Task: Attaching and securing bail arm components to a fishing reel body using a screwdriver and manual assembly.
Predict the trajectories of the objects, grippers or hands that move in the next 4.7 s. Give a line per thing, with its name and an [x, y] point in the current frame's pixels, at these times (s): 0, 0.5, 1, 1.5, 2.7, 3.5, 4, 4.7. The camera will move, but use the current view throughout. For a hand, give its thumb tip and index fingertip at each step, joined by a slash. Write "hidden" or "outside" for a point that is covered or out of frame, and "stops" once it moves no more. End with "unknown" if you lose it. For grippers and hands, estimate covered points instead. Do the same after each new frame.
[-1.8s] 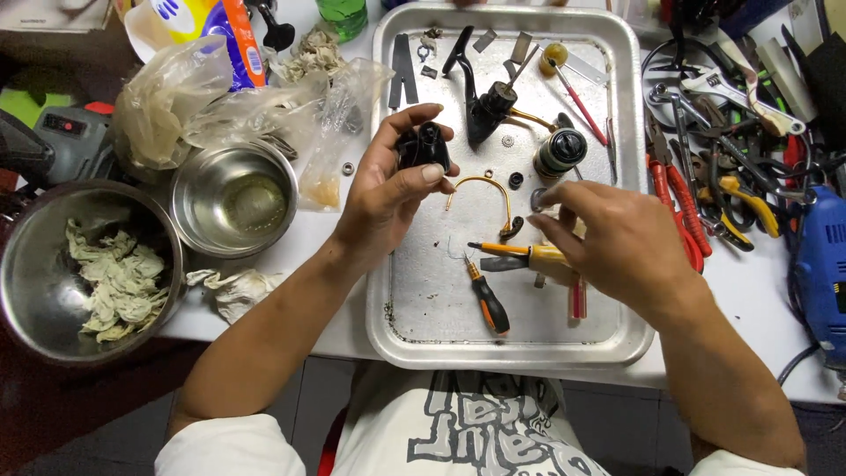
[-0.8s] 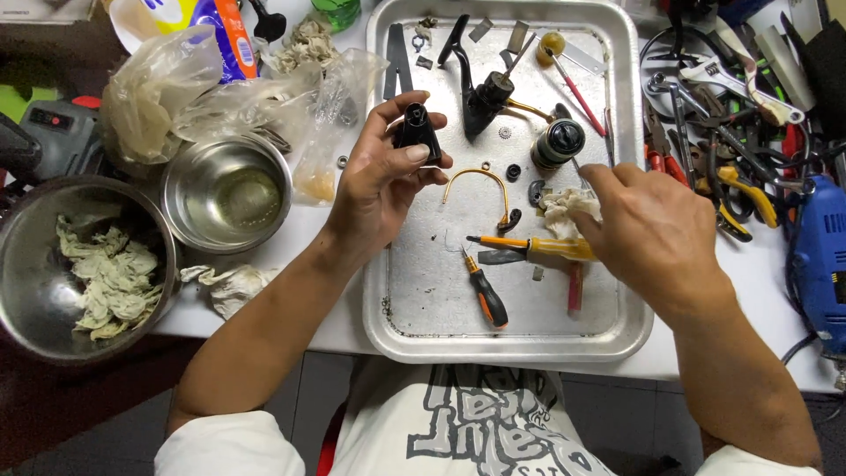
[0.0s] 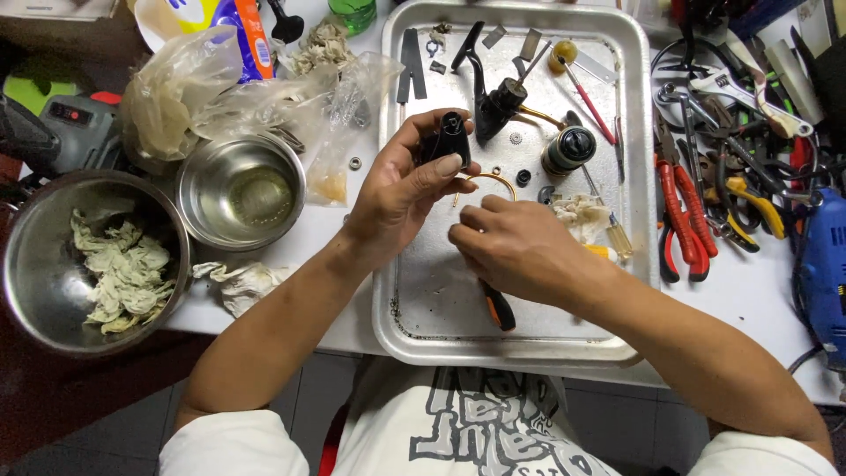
black fishing reel rotor: [447, 141] [491, 191] [495, 199] [494, 201] [499, 209] [456, 151] [456, 149] [470, 171]
small black and orange screwdriver: [497, 304] [497, 304] [497, 304] [497, 304] [497, 304] [497, 304] [497, 289] [581, 218]
left hand: [455, 163]/[458, 117] [494, 218]/[502, 172] [500, 226]/[510, 181] [506, 229]/[517, 182] [510, 234]/[518, 190] [466, 170]/[466, 147] [466, 170]/[465, 137] [487, 198]/[482, 144]
right hand: [465, 251]/[471, 244] [534, 202]/[539, 194] [527, 200]/[527, 201] [524, 218]/[532, 205] [528, 230]/[565, 196] [596, 216]/[606, 229] [501, 315]/[530, 299] [590, 231]/[572, 203]

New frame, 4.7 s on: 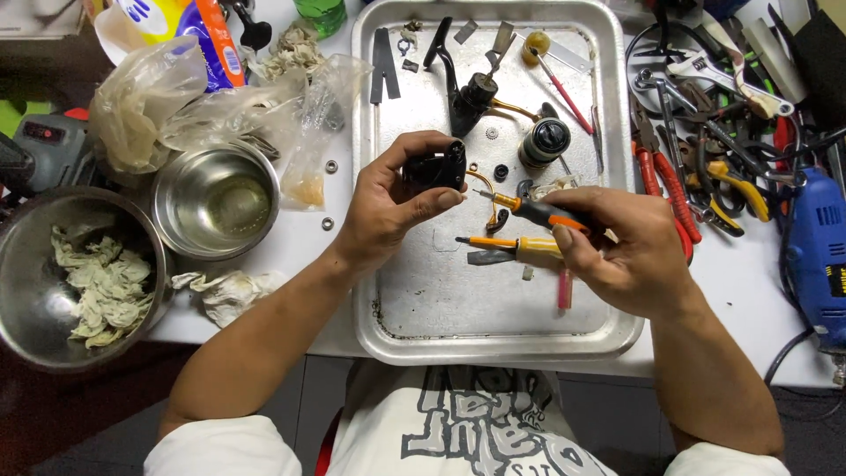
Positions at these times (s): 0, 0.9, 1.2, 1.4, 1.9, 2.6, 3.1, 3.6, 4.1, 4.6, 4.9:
black fishing reel rotor: [436, 169] [440, 178] [441, 178] [442, 179] [437, 184] [434, 240] [434, 247] [435, 249] [441, 245] [439, 244] [437, 188]
small black and orange screwdriver: [535, 212] [532, 202] [529, 204] [529, 205] [536, 201] [518, 198] [531, 209] [527, 214] [528, 215] [530, 213] [551, 205]
left hand: [454, 195]/[447, 142] [460, 207]/[457, 151] [463, 207]/[459, 151] [462, 205]/[461, 153] [454, 208]/[458, 162] [454, 208]/[470, 198] [452, 212]/[468, 220] [455, 216]/[468, 224] [462, 216]/[472, 227] [458, 209]/[473, 218] [426, 181]/[450, 154]
right hand: [558, 223]/[540, 196] [543, 245]/[556, 188] [561, 212]/[556, 200] [561, 214]/[556, 200] [566, 213]/[567, 192] [544, 212]/[550, 187] [564, 211]/[564, 197] [563, 216]/[561, 204] [557, 217]/[548, 205] [558, 219]/[554, 200] [573, 213]/[579, 194]

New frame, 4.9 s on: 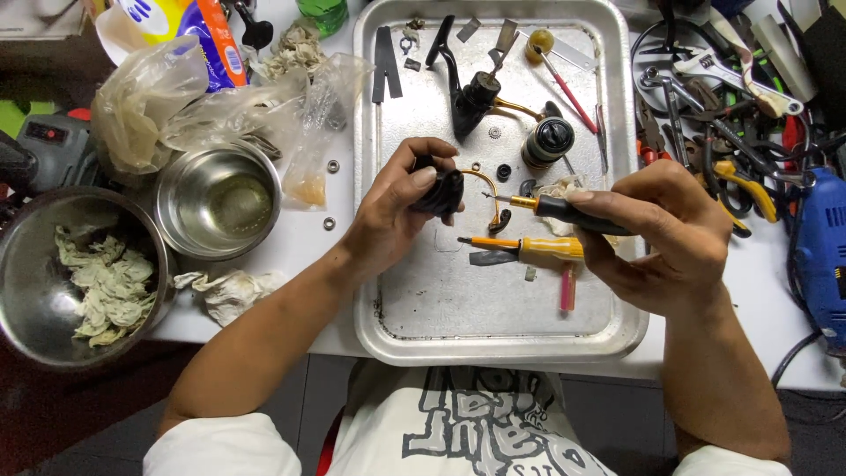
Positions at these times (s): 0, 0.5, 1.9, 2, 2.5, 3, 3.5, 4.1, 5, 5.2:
black fishing reel rotor: [438, 189] [439, 184] [437, 186] [434, 184] [431, 183] [434, 185] [437, 188] [441, 194] [428, 170] [428, 171]
small black and orange screwdriver: [553, 208] [530, 215] [528, 211] [525, 209] [520, 214] [526, 208] [528, 211] [527, 220] [485, 288] [495, 290]
left hand: [427, 182]/[452, 154] [459, 212]/[445, 138] [468, 212]/[439, 135] [464, 210]/[435, 134] [465, 204]/[431, 129] [465, 208]/[434, 132] [468, 212]/[438, 135] [470, 214]/[443, 137] [445, 196]/[442, 134] [440, 198]/[446, 145]
right hand: [576, 214]/[581, 195] [546, 235]/[556, 203] [542, 234]/[545, 187] [533, 241]/[553, 191] [529, 229]/[537, 215] [529, 226]/[544, 197] [523, 223]/[539, 206] [519, 220]/[517, 217] [480, 300]/[486, 283] [500, 286]/[505, 263]

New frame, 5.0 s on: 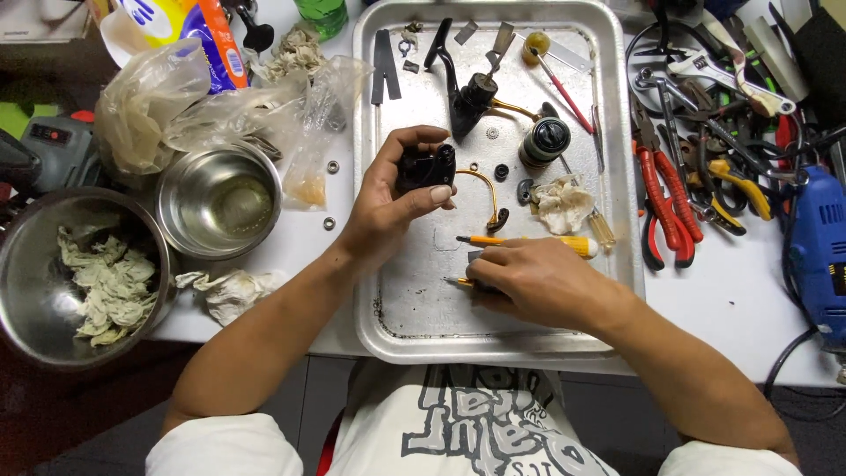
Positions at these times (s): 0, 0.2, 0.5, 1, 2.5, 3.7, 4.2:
black fishing reel rotor: [427, 168] [427, 169] [429, 168] [419, 162] [422, 178] [430, 187] [437, 191]
yellow screwdriver: [527, 243] [527, 243] [532, 241] [544, 209] [535, 213] [528, 229] [533, 236]
left hand: [444, 193]/[441, 133] [439, 196]/[445, 144] [440, 196]/[446, 143] [442, 188]/[435, 140] [445, 199]/[432, 128] [446, 203]/[437, 127] [451, 209]/[448, 129]
right hand: [479, 298]/[484, 280] [498, 283]/[504, 260] [540, 261]/[545, 234] [547, 226]/[547, 198] [526, 235]/[536, 204] [517, 238]/[507, 225] [521, 237]/[504, 240]

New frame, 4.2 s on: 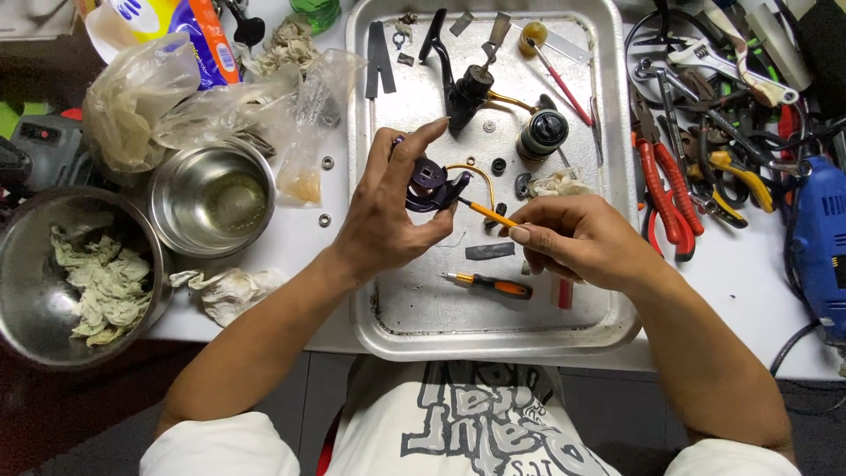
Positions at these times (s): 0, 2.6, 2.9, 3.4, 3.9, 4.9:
black fishing reel rotor: [431, 186] [517, 215] [512, 213] [495, 210] [490, 206] [404, 130]
yellow screwdriver: [529, 231] [500, 256] stops
right hand: [517, 232]/[501, 236] [513, 237]/[522, 183] [507, 243]/[522, 186] [502, 235]/[515, 183] [525, 216]/[526, 194] [518, 205]/[516, 184]

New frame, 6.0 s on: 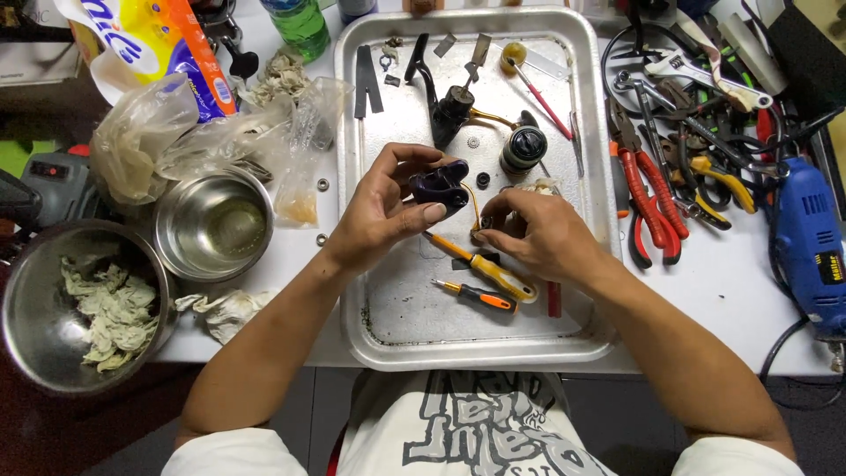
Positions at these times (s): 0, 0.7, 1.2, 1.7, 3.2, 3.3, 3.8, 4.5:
black fishing reel rotor: [438, 185] [438, 213] [427, 252] [444, 257] [451, 273] [450, 271] [453, 265] [457, 260]
gold bail wire with black arm: [469, 193] [485, 176] [482, 201] [536, 316] [499, 288] [497, 284] [524, 274] [523, 273]
left hand: [440, 211]/[437, 154] [402, 180]/[462, 191] [413, 207]/[455, 232] [447, 216]/[465, 239] [460, 228]/[497, 244] [455, 223]/[492, 240] [468, 233]/[492, 236] [481, 251]/[482, 230]
right hand: [483, 235]/[483, 211] [511, 225]/[518, 207] [560, 215]/[546, 202] [509, 213]/[498, 227] [528, 207]/[510, 192] [531, 203]/[516, 197] [527, 210]/[530, 197] [511, 230]/[511, 212]

